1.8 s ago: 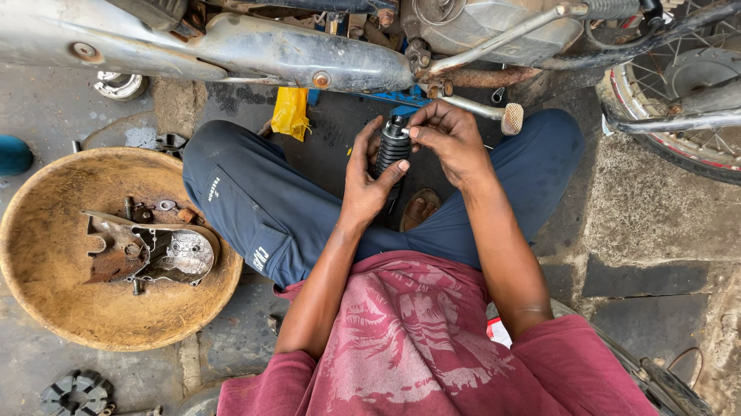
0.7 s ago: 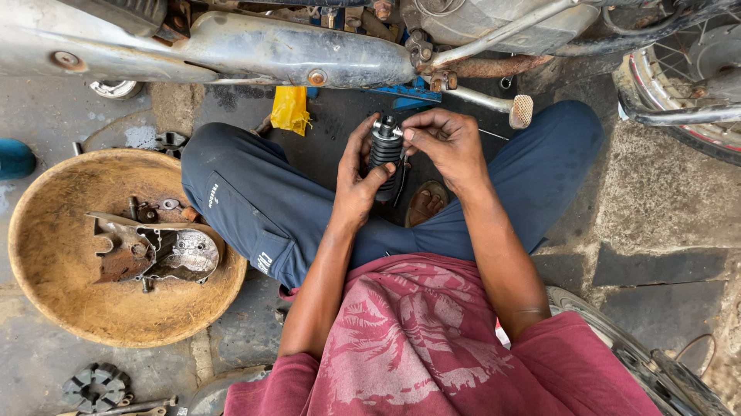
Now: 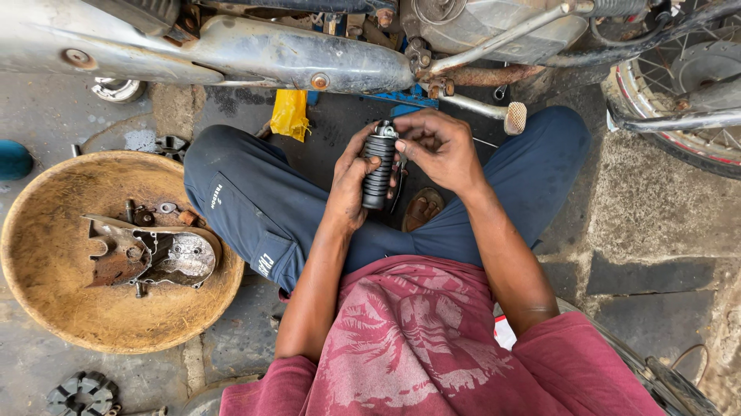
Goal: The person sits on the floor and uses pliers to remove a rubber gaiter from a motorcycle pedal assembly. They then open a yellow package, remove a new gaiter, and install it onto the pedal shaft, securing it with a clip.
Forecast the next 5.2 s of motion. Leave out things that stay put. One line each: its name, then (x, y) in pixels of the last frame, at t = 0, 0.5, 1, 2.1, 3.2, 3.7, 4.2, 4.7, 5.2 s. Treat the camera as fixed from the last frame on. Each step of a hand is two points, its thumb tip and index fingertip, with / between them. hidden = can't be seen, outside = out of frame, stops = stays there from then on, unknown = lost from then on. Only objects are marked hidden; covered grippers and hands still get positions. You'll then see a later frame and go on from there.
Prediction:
black ribbed rubber footpeg with metal pin: (377, 168) (395, 161) (434, 131) (384, 165) (374, 155) (383, 164) (355, 142) (368, 149) (372, 149)
left hand: (375, 161)/(380, 122) (397, 153)/(403, 118) (434, 122)/(442, 93) (384, 148)/(399, 115) (380, 174)/(377, 139) (386, 183)/(388, 147) (368, 157)/(354, 121) (380, 168)/(369, 130) (376, 166)/(377, 126)
right hand: (399, 145)/(400, 128) (424, 137)/(424, 125) (459, 111)/(459, 95) (417, 134)/(418, 126) (400, 153)/(403, 133) (400, 169)/(410, 133) (434, 151)/(423, 128) (387, 161)/(395, 143) (390, 152)/(393, 140)

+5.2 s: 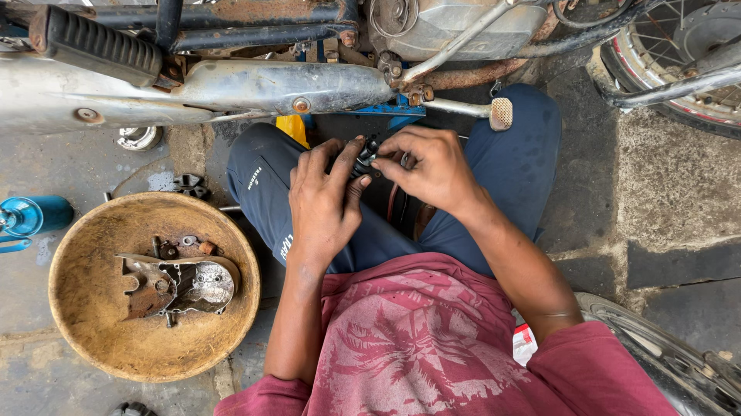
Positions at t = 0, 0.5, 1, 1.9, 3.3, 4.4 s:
black ribbed rubber footpeg with metal pin: (360, 162) (364, 174) (372, 190) (359, 197) (376, 226) (374, 219)
left hand: (366, 178)/(360, 139) (365, 183)/(370, 156) (384, 193)/(373, 167) (379, 206)/(368, 185) (385, 222)/(385, 212) (384, 210)/(380, 202)
right hand: (379, 162)/(381, 151) (381, 170)/(382, 173) (392, 178)/(394, 185) (384, 195)/(382, 196) (395, 222)/(398, 228) (391, 215)/(395, 212)

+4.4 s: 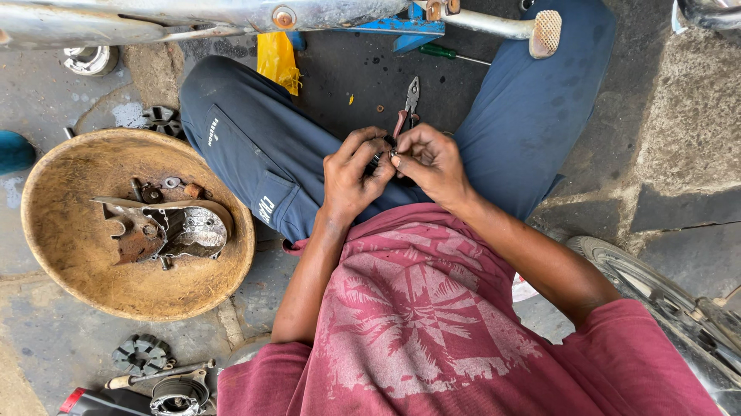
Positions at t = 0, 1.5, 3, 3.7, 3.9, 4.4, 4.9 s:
black ribbed rubber footpeg with metal pin: (376, 163) (372, 165) (372, 169) (368, 177) stops
right hand: (395, 157)/(400, 154) (406, 156)/(401, 146) (415, 147)/(406, 137) (400, 155)/(397, 142) (403, 154)/(401, 147) (399, 155)/(400, 147) (397, 149)/(395, 146)

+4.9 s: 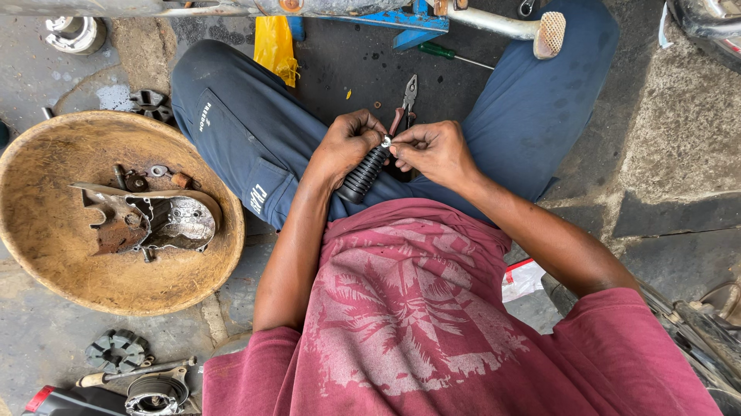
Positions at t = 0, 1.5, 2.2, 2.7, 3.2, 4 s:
black ribbed rubber footpeg with metal pin: (365, 172) (362, 175) (344, 174) (349, 174) (335, 170) (298, 166)
pliers with red and black handles: (406, 106) (406, 106) (406, 106) (409, 108) (394, 90) (443, 244)
left hand: (380, 135)/(386, 136) (373, 146)/(375, 134) (323, 154)/(323, 146) (330, 149)/(329, 145) (315, 147)/(314, 144) (268, 139)/(271, 136)
right hand: (394, 145)/(392, 142) (385, 151)/(386, 147) (364, 105)/(376, 99) (376, 130)/(412, 113) (399, 128)/(378, 93) (402, 299)/(443, 273)

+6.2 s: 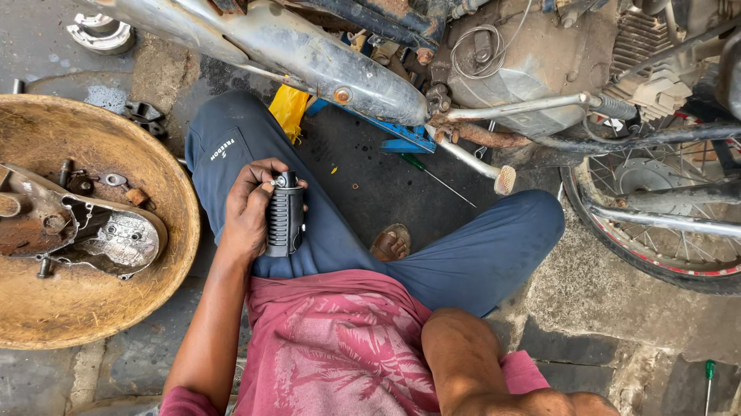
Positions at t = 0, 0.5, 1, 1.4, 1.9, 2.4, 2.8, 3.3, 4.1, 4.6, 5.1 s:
black ribbed rubber footpeg with metal pin: (284, 215) (286, 215) (284, 216) (286, 215) (304, 225) (303, 228) (305, 240) (301, 252) (289, 258) (317, 240) (279, 245)
pliers with red and black handles: hidden hidden hidden hidden (435, 237) (383, 265) (381, 267) (383, 281) (375, 300) (375, 296) (407, 280)
left hand: (270, 183)/(273, 182) (271, 183)/(276, 181) (272, 184)/(277, 181) (269, 183)/(274, 183) (298, 192)/(302, 190) (315, 199)/(317, 194) (325, 209)/(330, 202) (329, 222)/(343, 215) (319, 232)/(334, 226) (319, 241)/(327, 231) (280, 224)/(280, 220)

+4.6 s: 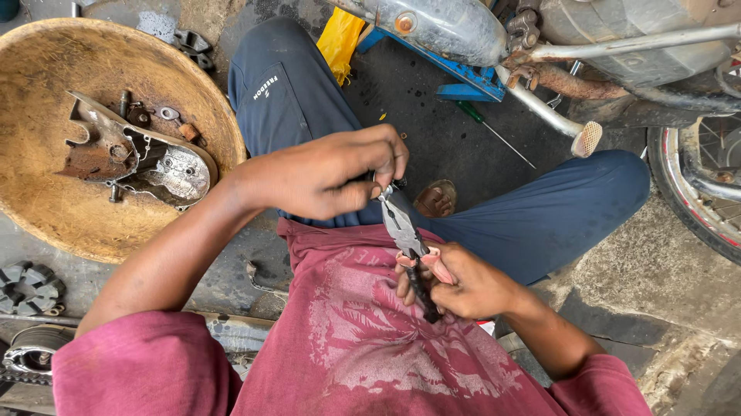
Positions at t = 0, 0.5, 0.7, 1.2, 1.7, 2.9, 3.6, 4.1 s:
black ribbed rubber footpeg with metal pin: (361, 191) (322, 192) (330, 200) (346, 200) hidden (394, 120) (399, 158) (396, 175)
pliers with red and black handles: (415, 252) (449, 239) (430, 232) (432, 196) (433, 156) (444, 179) (482, 176) (499, 154)
left hand: (363, 191)/(373, 182) (324, 170)/(325, 166) (338, 168)/(339, 167) (349, 169)/(348, 167) (398, 88)/(380, 94) (408, 133)/(386, 103) (411, 178)/(397, 134) (390, 199)/(414, 156)
right hand: (441, 293)/(405, 286) (456, 268)/(429, 244) (440, 256)/(412, 232) (414, 235)/(401, 207) (414, 176)/(417, 148) (440, 224)/(428, 169) (485, 209)/(491, 157) (498, 167)/(526, 120)

